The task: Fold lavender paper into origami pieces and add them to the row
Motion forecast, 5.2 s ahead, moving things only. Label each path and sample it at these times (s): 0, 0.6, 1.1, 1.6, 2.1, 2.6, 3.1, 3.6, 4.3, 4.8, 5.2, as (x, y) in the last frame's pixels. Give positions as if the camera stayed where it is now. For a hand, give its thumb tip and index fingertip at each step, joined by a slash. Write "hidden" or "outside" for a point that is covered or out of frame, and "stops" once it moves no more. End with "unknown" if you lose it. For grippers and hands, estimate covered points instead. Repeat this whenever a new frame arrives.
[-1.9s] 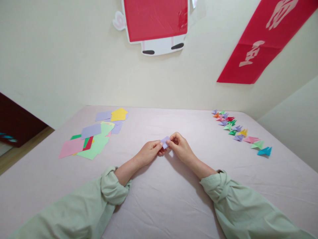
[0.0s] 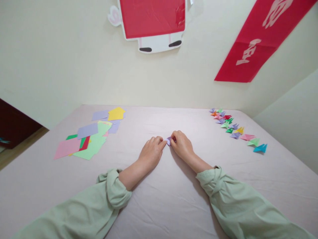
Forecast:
left hand: (162, 147)/(168, 143) (163, 148)/(170, 144) (162, 149)/(170, 144) (163, 149)/(170, 145) (165, 150)/(170, 149) (164, 150)/(170, 149) (170, 146)/(172, 147) (163, 145)/(171, 148) (161, 149)/(171, 147) (159, 145)/(168, 141) (162, 146)/(169, 146)
right hand: (173, 139)/(172, 140) (175, 141)/(172, 142) (175, 151)/(170, 149) (178, 149)/(174, 148) (174, 143)/(175, 143) (178, 141)/(175, 141) (176, 141)/(175, 140) (176, 141)/(175, 140) (173, 143)/(175, 140) (180, 140)/(176, 140) (175, 143)/(169, 143)

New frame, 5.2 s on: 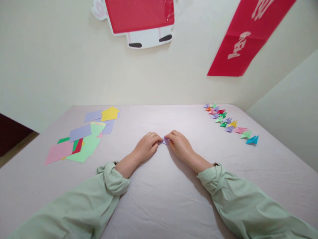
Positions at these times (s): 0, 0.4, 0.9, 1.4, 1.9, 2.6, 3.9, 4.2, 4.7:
left hand: (157, 144)/(164, 143) (158, 146)/(165, 145) (159, 145)/(164, 146) (160, 143)/(162, 144) (161, 142)/(161, 142) (164, 147)/(169, 146) (156, 141)/(159, 136) (158, 142)/(162, 138) (161, 141)/(165, 134)
right hand: (170, 140)/(164, 140) (170, 141)/(164, 138) (169, 144)/(163, 137) (171, 144)/(164, 136) (171, 144)/(165, 134) (170, 143)/(165, 133) (167, 144)/(166, 134) (167, 144)/(164, 133) (166, 140)/(163, 129)

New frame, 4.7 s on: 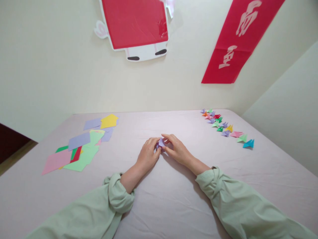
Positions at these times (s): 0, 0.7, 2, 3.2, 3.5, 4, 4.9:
left hand: (160, 147)/(163, 141) (162, 148)/(163, 142) (158, 143)/(158, 138) (159, 144)/(165, 141) (160, 143)/(164, 140) (155, 142)/(157, 139) (155, 142)/(157, 137)
right hand: (164, 147)/(161, 136) (164, 144)/(161, 135) (166, 143)/(168, 145) (164, 142)/(166, 142) (167, 140)/(169, 143) (168, 140)/(170, 139) (170, 137)/(168, 129)

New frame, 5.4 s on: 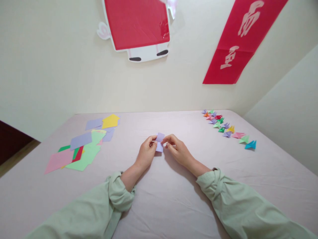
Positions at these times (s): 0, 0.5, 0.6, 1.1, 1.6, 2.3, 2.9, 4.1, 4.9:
left hand: (158, 142)/(160, 137) (159, 142)/(160, 140) (160, 143)/(161, 141) (163, 143)/(162, 147) (160, 142)/(160, 143) (161, 142)/(160, 143) (161, 141)/(161, 140) (165, 144)/(165, 141) (164, 144)/(165, 142)
right hand: (169, 146)/(164, 142) (167, 147)/(164, 145) (166, 145)/(166, 146) (166, 144)/(166, 139) (168, 144)/(165, 140) (164, 145)/(165, 146) (165, 145)/(165, 145) (166, 141)/(168, 143) (165, 140)/(166, 141)

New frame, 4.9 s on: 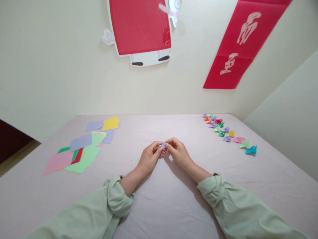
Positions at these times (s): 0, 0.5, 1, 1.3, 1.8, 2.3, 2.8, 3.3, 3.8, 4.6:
left hand: (165, 147)/(165, 145) (164, 147)/(164, 147) (163, 146)/(162, 148) (161, 145)/(161, 147) (161, 145)/(160, 147) (160, 145)/(159, 148) (161, 149)/(161, 151) stops

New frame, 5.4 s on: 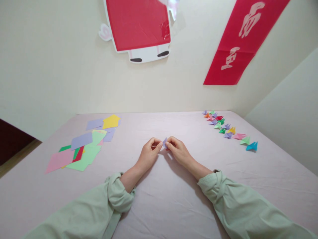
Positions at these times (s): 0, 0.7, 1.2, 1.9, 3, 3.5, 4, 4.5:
right hand: (166, 143)/(168, 148) (166, 146)/(166, 149) (166, 147)/(166, 150) (171, 144)/(170, 145) (167, 145)/(166, 147) (168, 145)/(166, 147) (167, 146)/(165, 147) (173, 142)/(171, 143)

